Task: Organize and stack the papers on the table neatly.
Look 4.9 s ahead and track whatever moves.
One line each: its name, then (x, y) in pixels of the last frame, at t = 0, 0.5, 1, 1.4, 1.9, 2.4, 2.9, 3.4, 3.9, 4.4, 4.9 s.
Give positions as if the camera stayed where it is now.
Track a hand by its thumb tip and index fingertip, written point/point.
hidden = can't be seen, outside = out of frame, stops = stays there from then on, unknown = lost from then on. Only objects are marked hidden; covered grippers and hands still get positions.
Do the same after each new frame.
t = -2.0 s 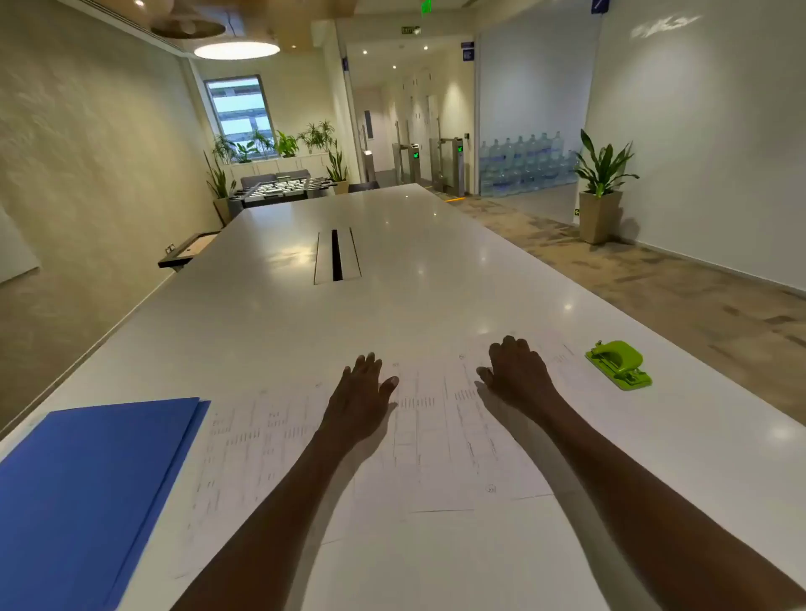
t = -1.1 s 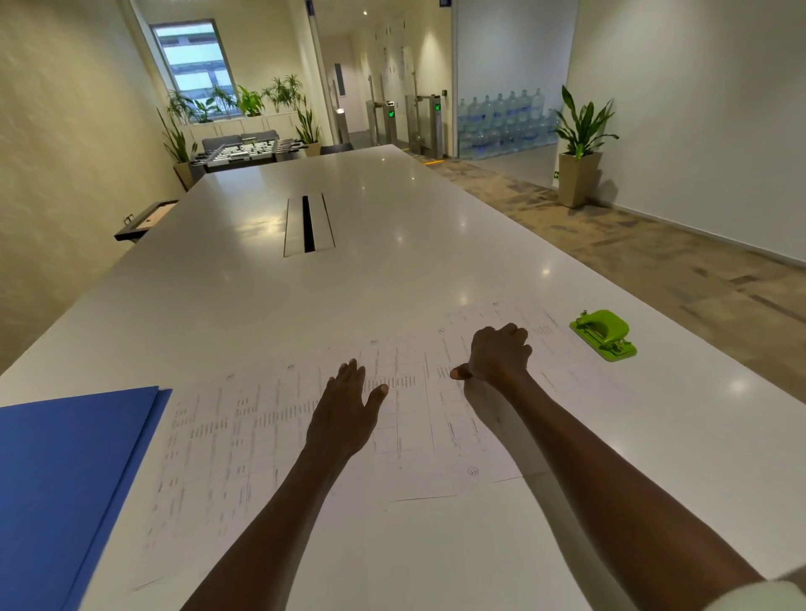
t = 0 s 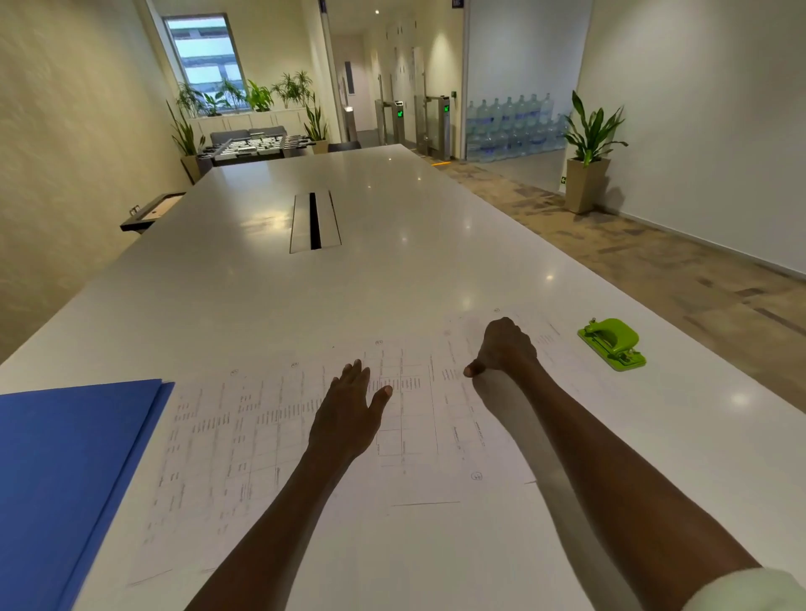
printed white papers: (469, 401) (473, 381) (503, 288) (446, 300) (381, 320) (323, 294) (296, 299) (272, 303) (277, 299) (315, 303) (323, 296)
printed white papers: (397, 426) (397, 426) (397, 426) (397, 426) (397, 426) (397, 426) (354, 451) (336, 451) (392, 434) (452, 410) (457, 411)
left hand: (384, 386)/(363, 365) (392, 385)/(372, 363) (399, 361)/(388, 348) (383, 290)/(402, 290) (337, 320)/(341, 309) (285, 304)/(288, 292) (261, 301)/(265, 294) (234, 309)/(240, 300) (244, 301)/(250, 292) (273, 304)/(279, 295) (282, 300)/(286, 289)
right hand: (461, 371)/(491, 352) (465, 343)/(482, 329) (511, 215)/(522, 201) (479, 233)/(485, 213) (478, 289)/(499, 301) (477, 381)/(494, 375) (377, 397)/(415, 391) (380, 391)/(404, 372) (432, 360)/(451, 346) (475, 384)/(511, 369) (479, 382)/(512, 362)

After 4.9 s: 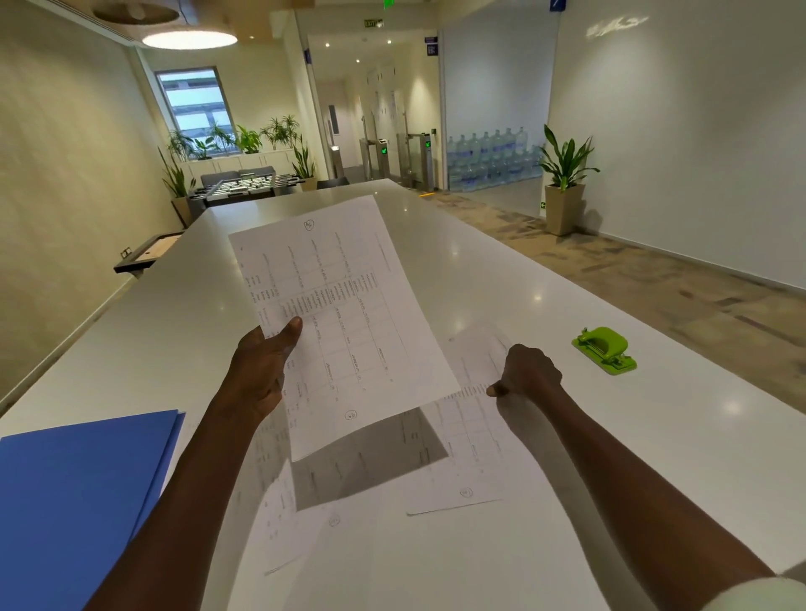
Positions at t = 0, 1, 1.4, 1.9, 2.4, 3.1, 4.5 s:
printed white papers: (340, 317) (334, 331) (305, 294) (402, 318) (414, 280) (425, 313) (360, 298)
printed white papers: (469, 418) (512, 236) (441, 233) hidden hidden hidden hidden
left hand: (301, 323)/(303, 314) (307, 322)/(305, 312) (333, 327)/(345, 326) (333, 291)/(352, 293) (371, 290)/(361, 279) (396, 290)/(378, 285) (329, 324)/(319, 304)
right hand: (485, 393)/(514, 373) (551, 201)/(545, 193) (494, 220)/(489, 189) (471, 278)/(465, 273) (477, 259)/(483, 252) (466, 285)/(473, 268) (432, 327)/(438, 318)

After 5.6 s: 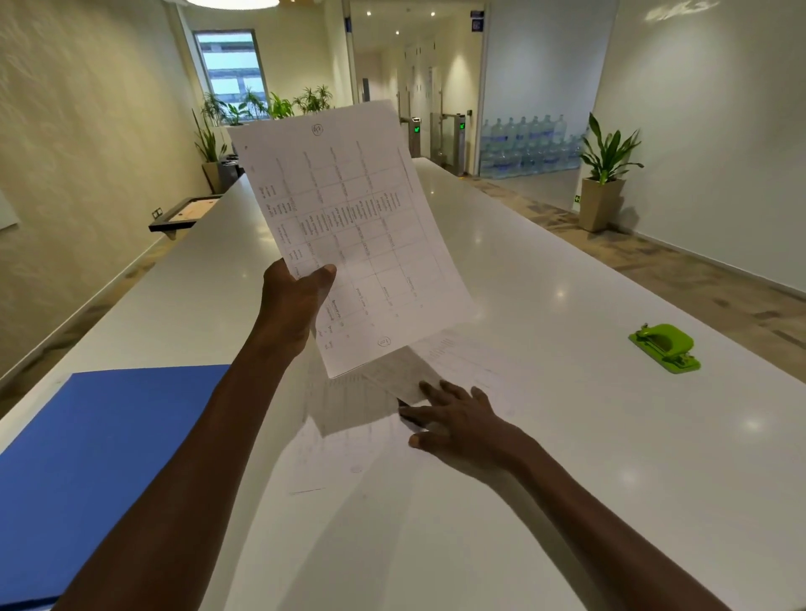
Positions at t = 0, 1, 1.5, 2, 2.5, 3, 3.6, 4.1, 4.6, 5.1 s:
printed white papers: (353, 237) (381, 251) (371, 253) (377, 249) (374, 236) (383, 240) (404, 241) (400, 250) (399, 247) (369, 250)
printed white papers: (390, 403) (480, 384) (487, 385) (495, 381) (498, 373) (444, 418) (496, 438) (496, 436) (509, 432) (554, 358)
left hand: (331, 267)/(323, 243) (357, 282)/(350, 251) (351, 283)/(341, 255) (356, 280)/(345, 251) (356, 269)/(346, 240) (362, 273)/(351, 244) (383, 273)/(371, 244) (381, 281)/(369, 253) (382, 277)/(370, 249) (359, 274)/(343, 249)
right hand: (414, 437)/(403, 405) (522, 363)/(549, 339) (517, 361)/(547, 339) (524, 368)/(541, 342) (510, 337)/(524, 335) (485, 383)/(488, 374) (501, 397)/(517, 365) (500, 387)/(518, 365) (507, 388)/(529, 363) (573, 322)/(599, 310)

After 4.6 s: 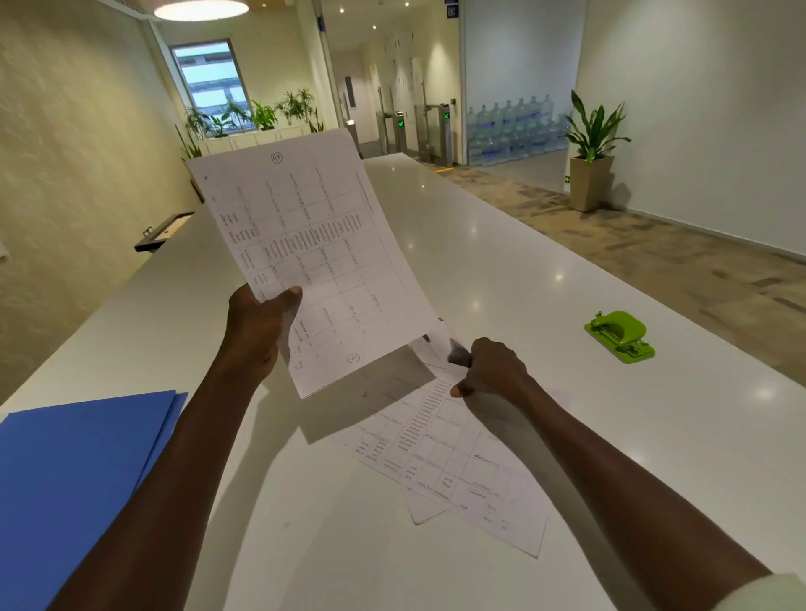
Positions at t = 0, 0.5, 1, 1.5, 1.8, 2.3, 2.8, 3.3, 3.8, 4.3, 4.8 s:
printed white papers: (315, 258) (286, 264) (319, 264) (391, 274) (399, 261) (408, 251) (400, 260) (408, 307) (409, 304) (410, 307) (414, 272)
printed white papers: (451, 441) (492, 360) (498, 218) hidden hidden hidden hidden hidden hidden hidden hidden
left hand: (297, 293)/(285, 263) (274, 291)/(258, 265) (304, 285)/(296, 267) (356, 279)/(362, 279) (314, 225)/(359, 232) (367, 242)/(355, 229) (361, 251)/(336, 230) (377, 263)/(366, 256) (393, 299)/(373, 287) (398, 335)/(376, 319) (371, 290)/(359, 270)
right hand: (451, 394)/(473, 366) (512, 320)/(539, 304) (560, 169)/(582, 147) (452, 232)/(457, 228) (459, 226)/(478, 212) (474, 221)/(486, 220) (459, 241)/(466, 229) (445, 260)/(454, 242) (437, 298)/(450, 272) (440, 329)/(453, 308) (466, 238)/(519, 137)

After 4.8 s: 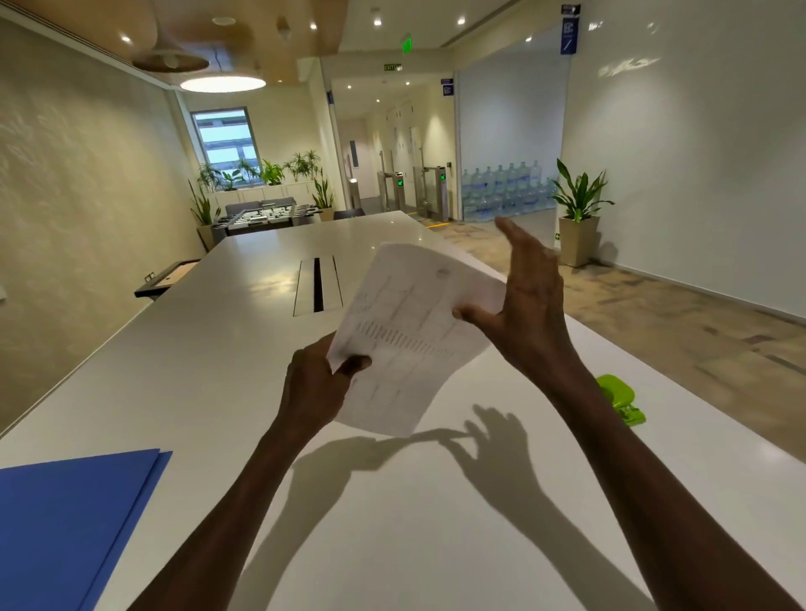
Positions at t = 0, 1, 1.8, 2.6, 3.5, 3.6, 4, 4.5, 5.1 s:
printed white papers: (405, 338) (402, 342) (408, 379) (414, 328) (417, 371) (417, 366) (410, 372) (386, 375) (428, 416)
left hand: (364, 354)/(353, 333) (344, 358)/(323, 354) (351, 397)/(330, 389) (362, 309)/(293, 272) (403, 398)/(383, 380) (403, 393)/(382, 373) (397, 391)/(376, 367) (373, 397)/(360, 371) (413, 431)/(406, 404)
right hand: (455, 308)/(501, 220) (474, 341)/(480, 334) (476, 405)/(506, 375) (465, 327)/(461, 314) (455, 412)/(460, 394) (457, 405)/(462, 388) (457, 398)/(459, 375) (436, 401)/(444, 379) (507, 415)/(503, 406)

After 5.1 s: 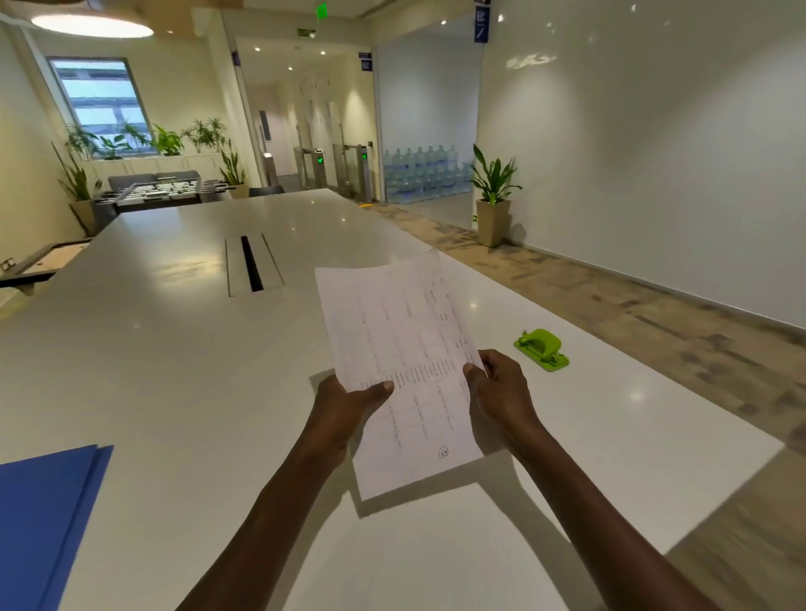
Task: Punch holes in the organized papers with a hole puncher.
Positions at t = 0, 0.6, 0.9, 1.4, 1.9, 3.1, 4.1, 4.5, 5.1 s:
printed white papers: (403, 372) (475, 382) (487, 381) (497, 382) (508, 379) (526, 379) stops
left hand: (392, 386)/(381, 363) (428, 383)/(440, 381) (436, 387)/(443, 389) (449, 385)/(454, 387) (459, 382)/(465, 385) (480, 378)/(489, 382) (477, 376)/(473, 366) (477, 375)/(472, 363) (480, 379)/(478, 371)
right hand: (472, 363)/(466, 357) (525, 372)/(522, 372) (562, 341)/(562, 352) (553, 328)/(554, 339) (550, 330)/(554, 341) (550, 332)/(554, 342) (548, 334)/(553, 342) (539, 336)/(546, 336) (542, 338)/(558, 344)

